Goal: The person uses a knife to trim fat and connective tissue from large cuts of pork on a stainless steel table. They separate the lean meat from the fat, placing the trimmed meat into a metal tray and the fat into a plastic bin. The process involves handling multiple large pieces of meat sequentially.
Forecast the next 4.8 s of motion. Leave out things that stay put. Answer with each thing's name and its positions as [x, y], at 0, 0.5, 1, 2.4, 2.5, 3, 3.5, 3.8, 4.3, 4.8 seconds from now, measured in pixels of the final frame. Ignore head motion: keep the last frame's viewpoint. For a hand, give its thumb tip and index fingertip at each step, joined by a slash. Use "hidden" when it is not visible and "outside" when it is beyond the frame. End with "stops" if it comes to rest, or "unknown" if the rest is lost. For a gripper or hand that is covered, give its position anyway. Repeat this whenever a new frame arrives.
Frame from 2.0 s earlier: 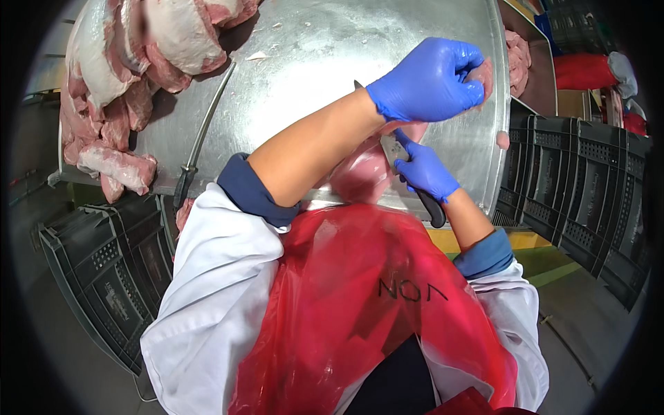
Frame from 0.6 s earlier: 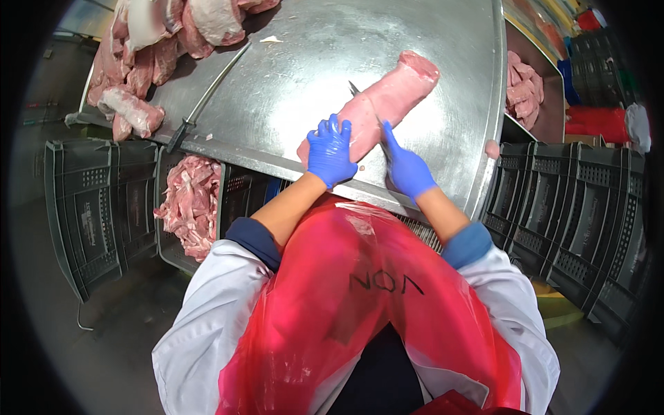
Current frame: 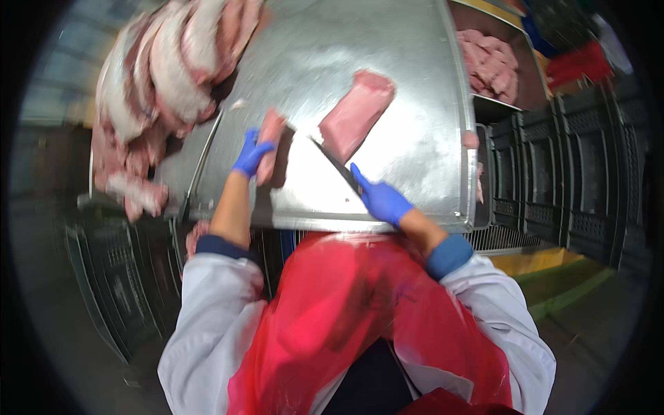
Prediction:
black-handled butcher knife: [344, 173] [465, 192] [498, 245] [481, 229] [476, 202] [432, 162] [428, 161] [425, 156] [385, 55] [374, 84]
lean trimmed pork loin: [357, 114] [368, 108] [445, 60] hidden hidden hidden hidden hidden hidden hidden
lean pork loin half: [271, 145] [484, 1] hidden hidden hidden hidden hidden hidden hidden hidden
long fat-capped pork loin: [176, 67] [176, 67] [176, 67] [176, 67] [176, 67] [186, 62] [198, 92] [280, 96] [333, 107] [336, 110]
left hand: [273, 145]/[263, 132] [389, 104]/[364, 69] [426, 32]/[431, 36] [419, 118]/[423, 95] [340, 94]/[334, 69] [197, 66]/[165, 72] [179, 95]/[189, 85] [284, 108]/[268, 92] [350, 84]/[338, 54] [351, 82]/[340, 54]
right hand: [367, 194]/[357, 162] [453, 210]/[475, 189] [480, 262]/[501, 254] [467, 247]/[488, 231] [464, 226]/[487, 206] [427, 176]/[443, 154] [421, 177]/[439, 157] [418, 177]/[428, 159] [380, 67]/[397, 46] [373, 90]/[384, 66]

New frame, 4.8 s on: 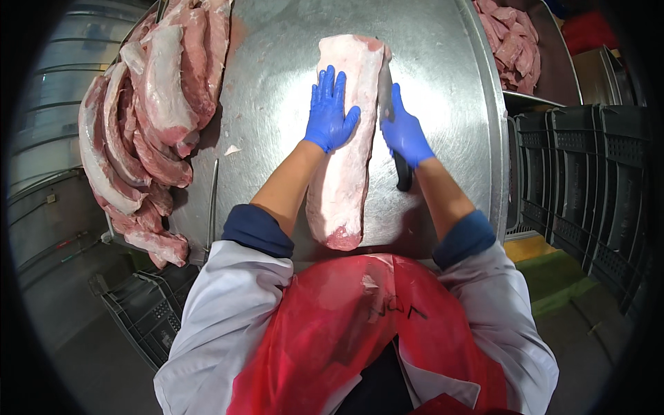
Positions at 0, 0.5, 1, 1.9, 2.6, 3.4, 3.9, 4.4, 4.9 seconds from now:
black-handled butcher knife: [388, 107] [383, 107] [375, 136] [477, 253] [447, 157] [325, 202] [346, 242] [353, 224] [367, 166]
long fat-capped pork loin: [345, 143] [348, 138] [346, 136] [340, 125] [346, 147] [346, 147] [346, 147] [346, 147] [343, 154]
long pink meat strip: hidden hidden hidden hidden [386, 177] [279, 179] [210, 249] [202, 333] hidden
left hand: [358, 110]/[340, 74] [361, 100]/[338, 64] [358, 81]/[334, 50] [316, 104]/[314, 95] [360, 215]/[356, 208] [265, 177]/[276, 154] [178, 248]/[173, 220] [179, 349]/[175, 336] [298, 201]/[264, 191]
right hand: [388, 116]/[397, 81] [381, 114]/[388, 83] [377, 148]/[384, 108] [469, 285]/[489, 252] [446, 190]/[461, 148] [340, 216]/[321, 183] [364, 243]/[329, 223] [379, 238]/[351, 207] [385, 190]/[369, 149]

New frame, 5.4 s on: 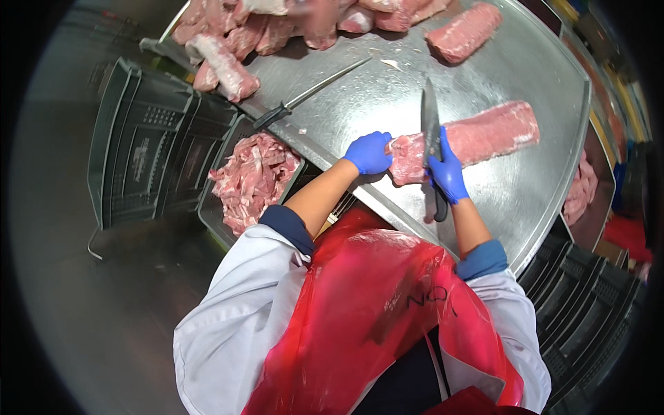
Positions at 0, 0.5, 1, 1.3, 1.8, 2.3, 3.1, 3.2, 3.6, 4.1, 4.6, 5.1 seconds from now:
black-handled butcher knife: [432, 140] [425, 195] [467, 151] [517, 88] [524, 154] [471, 89] [481, 118] [474, 108] [470, 122] [467, 127] [454, 196] [498, 165]
long fat-capped pork loin: [464, 140] [456, 145] [454, 143] [452, 145] [455, 144] [470, 169] stops
small pork trimming: [390, 147] [385, 145] [228, 174] hidden hidden hidden hidden hidden hidden hidden hidden hidden
left hand: [387, 153]/[385, 138] [391, 151]/[388, 142] [237, 170]/[235, 163] [370, 180]/[376, 156] [404, 148]/[421, 134] [420, 205]/[440, 184] [323, 151]/[321, 131] [331, 147]/[331, 126] [327, 138]/[328, 116] [359, 117]/[361, 102] [379, 121]/[381, 106] [450, 122]/[446, 126]
right hand: [431, 157]/[442, 127] [434, 209]/[426, 177] [468, 171]/[474, 137] [514, 101]/[524, 76] [513, 172]/[535, 153] [483, 104]/[468, 73] [490, 136]/[482, 105] [479, 121]/[473, 92] [474, 137]/[474, 105] [475, 147]/[473, 110] [458, 216]/[465, 182] [487, 194]/[510, 163]

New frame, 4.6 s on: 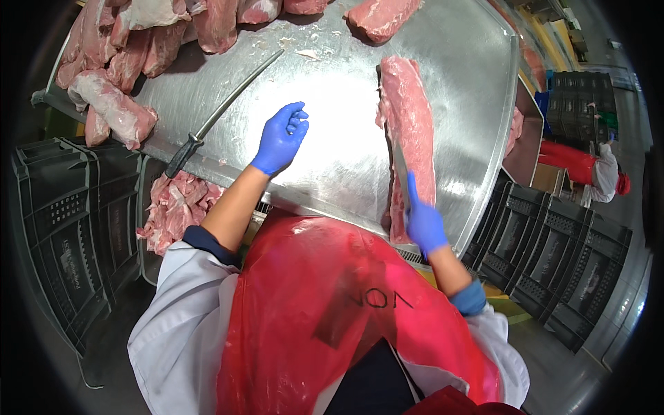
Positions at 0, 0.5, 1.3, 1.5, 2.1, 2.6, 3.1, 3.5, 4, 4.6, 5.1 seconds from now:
black-handled butcher knife: [404, 187] [446, 151] [396, 152] [404, 181] [387, 104] [403, 150] [412, 205] [469, 215] [409, 199] [410, 200] [431, 244]
small fatty pork trimming: [382, 112] [378, 121] [381, 122] [379, 122] [369, 103] [177, 170] hidden hidden hidden hidden hidden
thin pork trimming: hidden hidden hidden hidden hidden hidden [395, 174] [394, 179] [390, 176] [399, 191] [399, 207]
left hand: [310, 126]/[308, 107] [382, 106]/[377, 110] [382, 108]/[379, 112] [379, 105]/[376, 110] [372, 101]/[372, 106] [169, 156]/[175, 149] [210, 182]/[193, 172] [401, 173]/[396, 168] [386, 171]/[386, 171] [397, 184]/[396, 185] [399, 198]/[398, 197]
right hand: [411, 205]/[414, 171] [438, 179]/[460, 148] [402, 161]/[404, 127] [410, 209]/[413, 174] [399, 136]/[401, 100] [418, 173]/[413, 137] [422, 225]/[422, 191] [464, 244]/[477, 210] [415, 211]/[412, 181] [427, 224]/[416, 196] [440, 250]/[427, 223]

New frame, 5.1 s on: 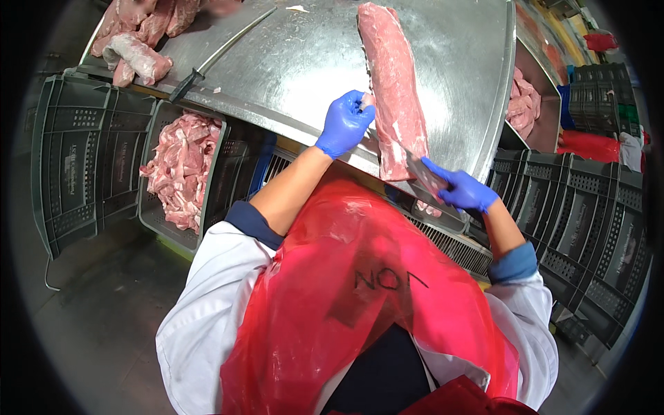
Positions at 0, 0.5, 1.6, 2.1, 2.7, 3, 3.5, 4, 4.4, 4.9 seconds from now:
black-handled butcher knife: [425, 178] [422, 196] [474, 171] [439, 264] [501, 192] [471, 126] [468, 107] [451, 119] [473, 178] [467, 115]
long fat-capped pork loin: [396, 91] [396, 91] [388, 95] [392, 63] [398, 77] [392, 71] [388, 74] [385, 77] [391, 81] [377, 73]
thin pork trimming: [369, 107] [353, 160] hidden hidden hidden hidden hidden hidden hidden hidden
left hand: [375, 108]/[375, 109] [335, 155]/[335, 143] [383, 91]/[411, 83] [393, 53]/[383, 59] [405, 89]/[422, 71] [406, 82]/[410, 63] [405, 87]/[408, 64] [406, 92]/[409, 69] [447, 121]/[451, 100] [456, 100]/[444, 98]
right hand: [437, 187]/[419, 152] [443, 213]/[419, 179] [453, 189]/[483, 177] [420, 262]/[449, 265] [484, 201]/[507, 195] [462, 133]/[485, 123] [454, 115]/[477, 109] [443, 125]/[463, 117] [457, 187]/[479, 180] [456, 124]/[479, 114]

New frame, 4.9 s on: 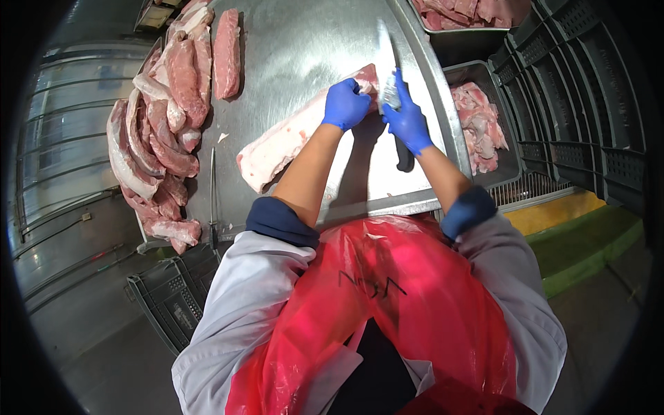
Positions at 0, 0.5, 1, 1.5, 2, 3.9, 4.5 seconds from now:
black-handled butcher knife: [390, 91] [362, 116] [355, 136] [330, 118] [325, 157] [270, 184] [287, 188]
long strip of pork fat: [365, 88] [349, 82] [323, 82] [300, 92] [271, 110] hidden hidden
left hand: [370, 88]/[362, 96] [351, 78]/[350, 85] [320, 66]/[321, 68] [281, 61]/[282, 59] [247, 63]/[251, 66] unknown
right hand: [389, 110]/[401, 75] [370, 133]/[368, 96] [361, 149]/[354, 112] [341, 133]/[328, 100] [332, 164]/[320, 128] [273, 191]/[266, 161] [293, 193]/[277, 168]

